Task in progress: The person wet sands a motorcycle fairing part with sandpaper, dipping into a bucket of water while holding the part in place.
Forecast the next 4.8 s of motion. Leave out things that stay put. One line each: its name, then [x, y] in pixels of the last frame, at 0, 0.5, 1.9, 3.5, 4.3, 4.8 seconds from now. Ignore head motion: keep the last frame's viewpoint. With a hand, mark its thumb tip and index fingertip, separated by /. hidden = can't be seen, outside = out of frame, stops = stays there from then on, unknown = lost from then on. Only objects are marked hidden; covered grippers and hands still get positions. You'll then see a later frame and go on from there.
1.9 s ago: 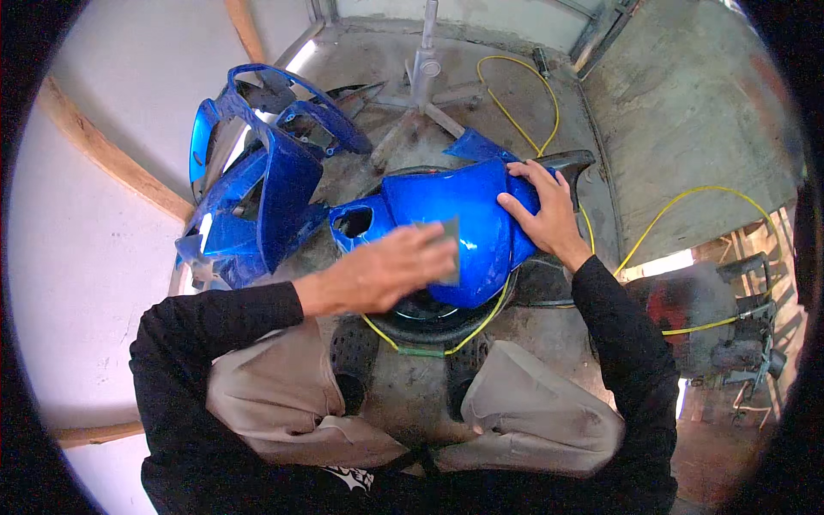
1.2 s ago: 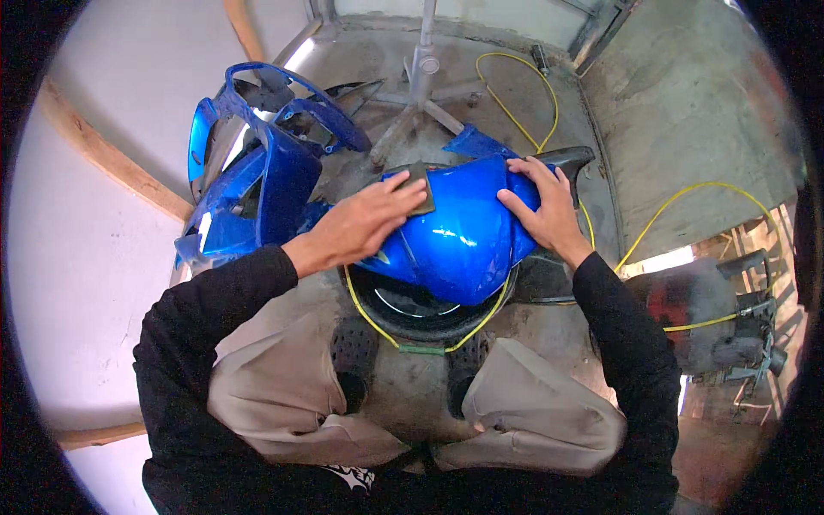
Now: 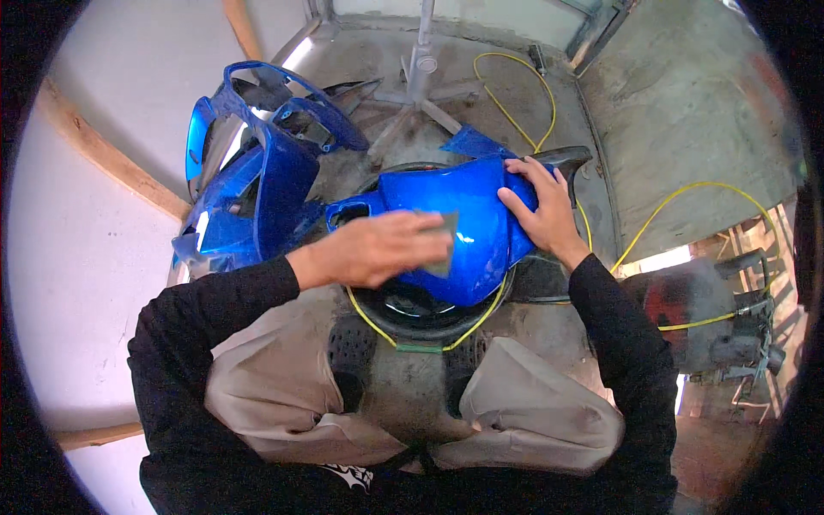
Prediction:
dark gray-green sandpaper: [438, 243] [432, 201] [429, 201] [415, 194] [432, 209] [445, 266]
left hand: [407, 264]/[448, 245] [419, 245]/[450, 215] [408, 235]/[434, 201] [404, 232]/[433, 201] [407, 248]/[440, 220] [406, 275]/[447, 258]

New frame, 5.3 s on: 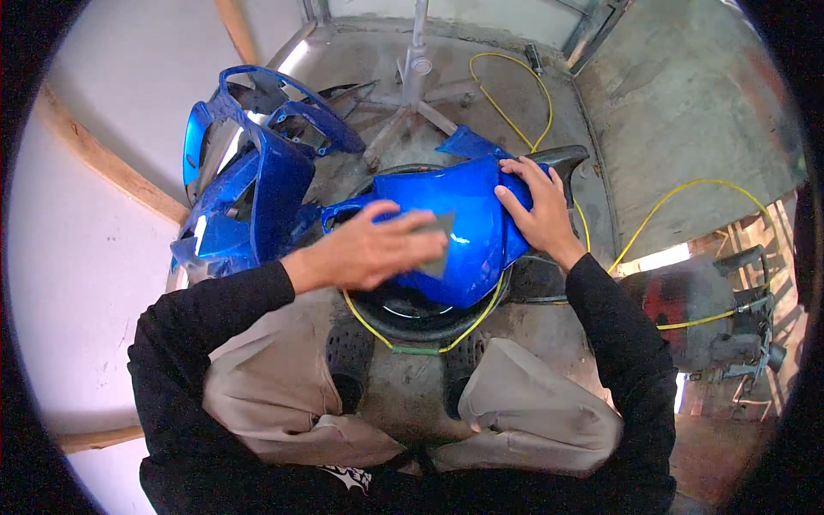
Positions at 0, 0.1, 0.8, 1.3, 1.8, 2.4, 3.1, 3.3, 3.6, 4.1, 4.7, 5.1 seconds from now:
dark gray-green sandpaper: [434, 245] [410, 197] [437, 249] [412, 196] [422, 221] [422, 218] [440, 267] [411, 194] [442, 266] [425, 204] [454, 291] [447, 273]
left hand: [403, 260]/[438, 236] [400, 240]/[429, 205] [400, 266]/[436, 245] [398, 240]/[429, 208] [400, 256]/[432, 228] [400, 253]/[430, 223] [401, 282]/[438, 266] [402, 240]/[426, 205] [408, 278]/[445, 257] [410, 253]/[440, 221] [409, 299]/[452, 286] [405, 286]/[443, 269]

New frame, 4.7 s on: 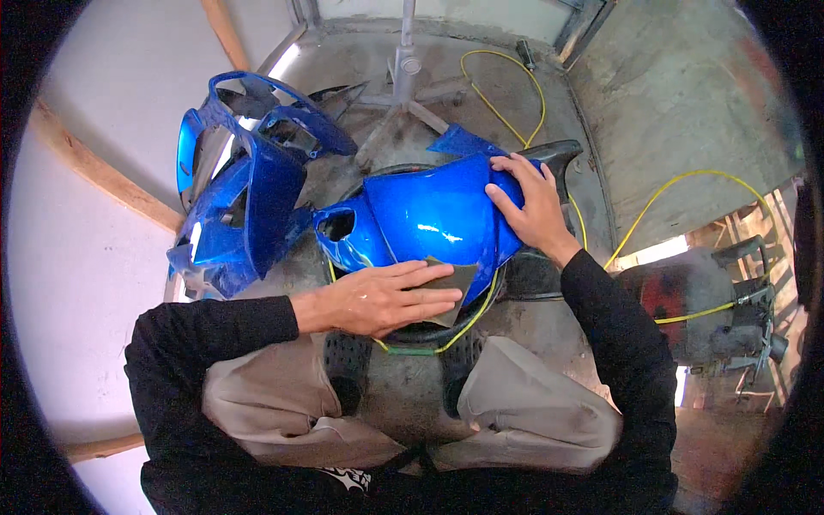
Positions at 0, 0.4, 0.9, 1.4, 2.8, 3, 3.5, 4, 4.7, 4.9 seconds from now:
dark gray-green sandpaper: [447, 291] [439, 273] [439, 268] [419, 218] [403, 203] [439, 271] [471, 232] [470, 183] [471, 276] [461, 209]
left hand: [402, 301]/[444, 286] [398, 287]/[435, 269] [401, 286]/[439, 264] [395, 254]/[428, 224] [395, 247]/[421, 210] [398, 281]/[437, 263] [430, 242]/[473, 226] [455, 217]/[485, 197] [432, 282]/[476, 270] [438, 249]/[471, 221]

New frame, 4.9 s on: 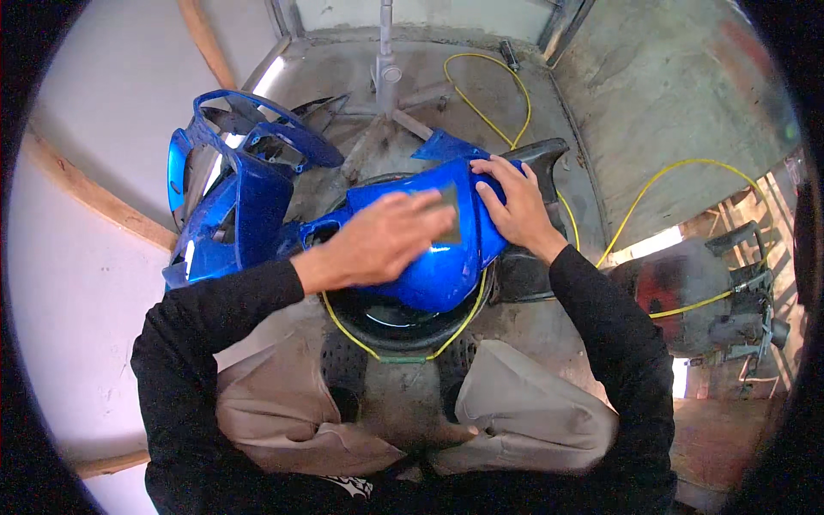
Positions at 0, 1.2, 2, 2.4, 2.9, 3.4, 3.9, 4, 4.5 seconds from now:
dark gray-green sandpaper: [443, 216] [439, 219] [446, 234] [442, 218] [458, 267] [459, 269] [438, 178] [453, 207] [475, 264]
left hand: [423, 257]/[454, 228] [425, 268]/[454, 241] [430, 274]/[454, 253] [432, 263]/[457, 240] [436, 285]/[462, 263] [434, 282]/[464, 263] [435, 212]/[451, 189] [444, 237]/[462, 218] [456, 282]/[473, 267]

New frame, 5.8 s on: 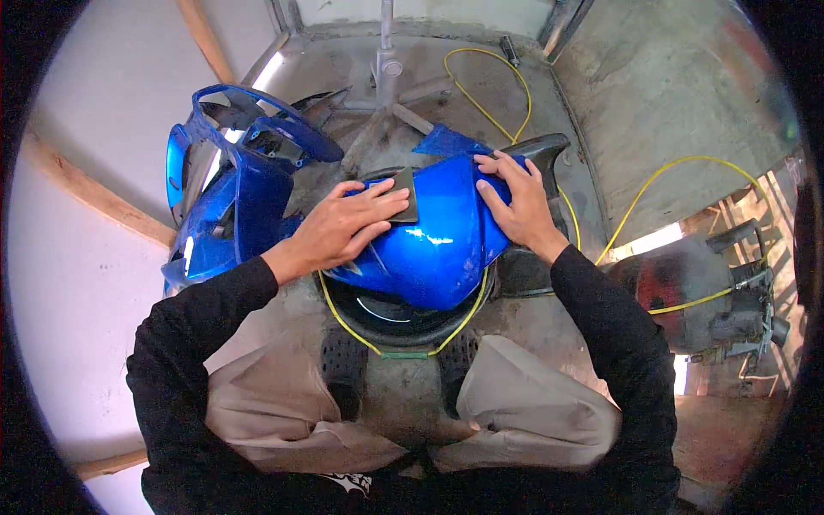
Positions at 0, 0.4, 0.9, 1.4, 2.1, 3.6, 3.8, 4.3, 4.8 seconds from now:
dark gray-green sandpaper: [398, 197] [463, 162] [415, 181] [446, 168] [458, 294] [469, 288] [434, 183] [456, 233] [470, 288]
left hand: [385, 224]/[407, 199] [452, 169]/[457, 158] [406, 194]/[418, 180] [434, 183]/[444, 163] [432, 298]/[466, 278] [442, 292]/[472, 273] [433, 226]/[454, 193] [444, 264]/[470, 238] [442, 301]/[472, 283]
right hand: [482, 182]/[485, 167] [471, 195]/[485, 166] [470, 194]/[486, 170] [479, 189]/[483, 165] [488, 187]/[486, 171] [490, 180]/[485, 169] stops

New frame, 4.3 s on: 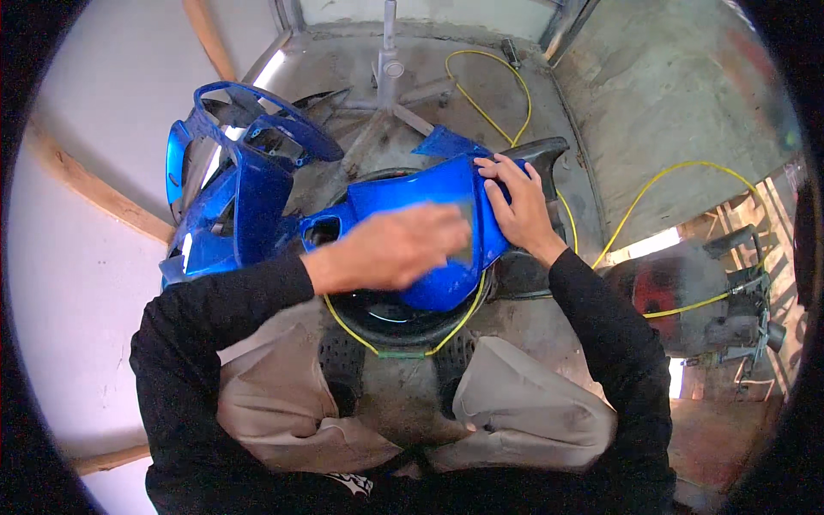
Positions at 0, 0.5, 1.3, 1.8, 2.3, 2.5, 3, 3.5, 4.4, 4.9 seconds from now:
dark gray-green sandpaper: [456, 234] [469, 289] [451, 214] [460, 263] [477, 272] [463, 202] [458, 246] [467, 286] [446, 192] [456, 274]
left hand: [443, 265]/[469, 240] [441, 302]/[471, 285] [436, 249]/[459, 224] [435, 291]/[461, 266] [450, 286]/[476, 272] [456, 243]/[476, 220] [438, 279]/[466, 257] [440, 287]/[466, 272] [442, 239]/[457, 209] [423, 282]/[453, 259]

